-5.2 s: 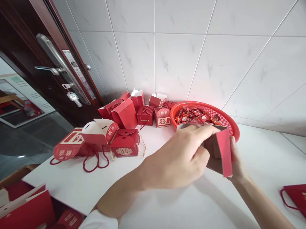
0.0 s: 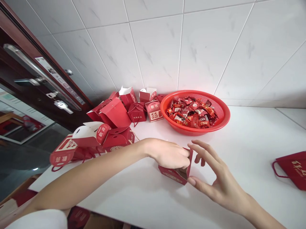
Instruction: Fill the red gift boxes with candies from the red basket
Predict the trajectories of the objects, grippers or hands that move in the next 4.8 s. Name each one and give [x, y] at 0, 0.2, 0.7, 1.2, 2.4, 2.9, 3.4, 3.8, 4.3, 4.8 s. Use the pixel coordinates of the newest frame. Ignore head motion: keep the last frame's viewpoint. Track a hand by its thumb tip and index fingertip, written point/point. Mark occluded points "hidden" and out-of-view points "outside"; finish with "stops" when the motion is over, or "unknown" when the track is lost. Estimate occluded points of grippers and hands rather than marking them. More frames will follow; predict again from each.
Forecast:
red gift box with white interior: [177, 165] [180, 165] [181, 159] [182, 163] [175, 163] [181, 154] [178, 150] [177, 151] stops
left hand: [184, 165]/[185, 175] [177, 163]/[186, 171] [179, 170]/[189, 147] [170, 178]/[177, 161] unknown
right hand: [189, 174]/[188, 146] [189, 174]/[189, 158] [189, 180]/[183, 169] [190, 180]/[182, 181] [194, 176]/[181, 174] [204, 162]/[195, 163] [197, 159]/[189, 159] [196, 161]/[188, 161] [198, 161]/[191, 155] [191, 157]/[191, 153]

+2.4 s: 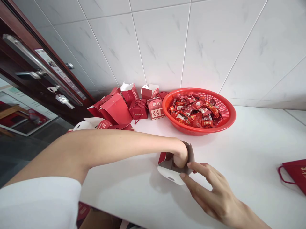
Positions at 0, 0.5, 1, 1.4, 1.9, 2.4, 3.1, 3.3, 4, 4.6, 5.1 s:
red gift box with white interior: [176, 163] [182, 154] [180, 150] [179, 151] [179, 152] [178, 153] [178, 150] [178, 149] [185, 154] [183, 150] [183, 150]
right hand: [195, 179]/[182, 175] [206, 164]/[197, 165] [199, 161]/[191, 160] [198, 163]/[190, 162] [201, 162]/[193, 157] [193, 159]/[193, 154] [193, 158]/[189, 152] [198, 152]/[189, 149] [192, 162]/[189, 145] [202, 116]/[199, 115] [195, 124]/[192, 119]

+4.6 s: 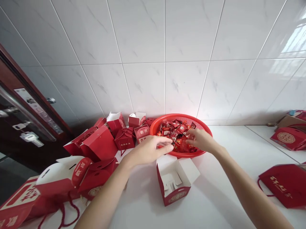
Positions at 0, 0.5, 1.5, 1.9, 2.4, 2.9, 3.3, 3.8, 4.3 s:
left hand: [174, 147]/[174, 142] [174, 143]/[174, 131] [172, 135]/[176, 135] [173, 139]/[176, 138] [174, 139]/[176, 139] [174, 139]/[176, 139] [174, 139]/[176, 139] [175, 139]/[177, 138] [175, 137]/[177, 136]
right hand: [187, 141]/[185, 140] [183, 149]/[180, 144] [192, 131]/[188, 129] [196, 134]/[190, 129] [197, 128]/[194, 124] [197, 131]/[193, 132] [192, 137]/[190, 130] [192, 124]/[189, 124] [190, 124]/[190, 123]

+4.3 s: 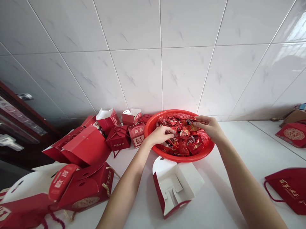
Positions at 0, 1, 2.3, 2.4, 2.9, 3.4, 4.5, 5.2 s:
left hand: [174, 136]/[176, 135] [174, 132]/[174, 134] [173, 126]/[173, 124] [172, 125]/[171, 123] [172, 125]/[171, 123] [172, 126]/[170, 123] [173, 126]/[171, 122] [170, 125]/[172, 119]
right hand: [190, 122]/[191, 120] [193, 132]/[194, 132] [185, 131]/[185, 131] [189, 140]/[187, 141] [192, 147]/[183, 136] [193, 141]/[191, 141] [198, 138]/[192, 136] [190, 126]/[188, 128]

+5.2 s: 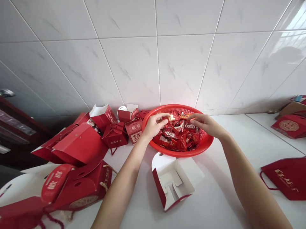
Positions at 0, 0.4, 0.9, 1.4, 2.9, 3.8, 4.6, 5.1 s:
dark red candy with white lettering: hidden [187, 127] [188, 124] [181, 123] [179, 123] [190, 142] [173, 185] [176, 179]
red and gold candy: hidden hidden hidden hidden hidden [179, 146] [165, 188] [169, 188]
left hand: [168, 120]/[170, 114] [170, 121]/[170, 114] [170, 121]/[171, 115] [173, 123]/[175, 117] [172, 121]/[171, 110] [172, 137]/[175, 128] [155, 171]/[162, 163] [156, 172]/[162, 161]
right hand: [189, 121]/[187, 122] [186, 129]/[186, 126] [188, 124]/[186, 121] [180, 125]/[181, 119] [182, 121]/[185, 121] [187, 136]/[186, 135] [177, 175]/[169, 183] [182, 172]/[179, 182]

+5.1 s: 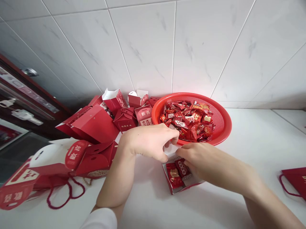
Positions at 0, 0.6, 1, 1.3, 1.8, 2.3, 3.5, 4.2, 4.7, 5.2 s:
shiny pale red candy packet: hidden hidden hidden [197, 116] [192, 110] [193, 106] [181, 99] [183, 100] [185, 103] [186, 104]
left hand: [164, 158]/[171, 149] [173, 143]/[176, 141] [180, 130]/[183, 128] [188, 123]/[189, 118] [196, 119]/[194, 116] [192, 108]/[193, 110] [180, 100]/[180, 101] [182, 101]/[181, 103] [184, 104]/[181, 105] [184, 104]/[182, 105]
right hand: [190, 162]/[186, 170] [209, 129]/[200, 125] [203, 126]/[198, 130] [198, 115]/[204, 123] [197, 106]/[197, 115] [197, 106]/[207, 119] [207, 128]/[200, 127] [208, 132]/[195, 128] [207, 133]/[198, 129] [203, 120]/[199, 118]

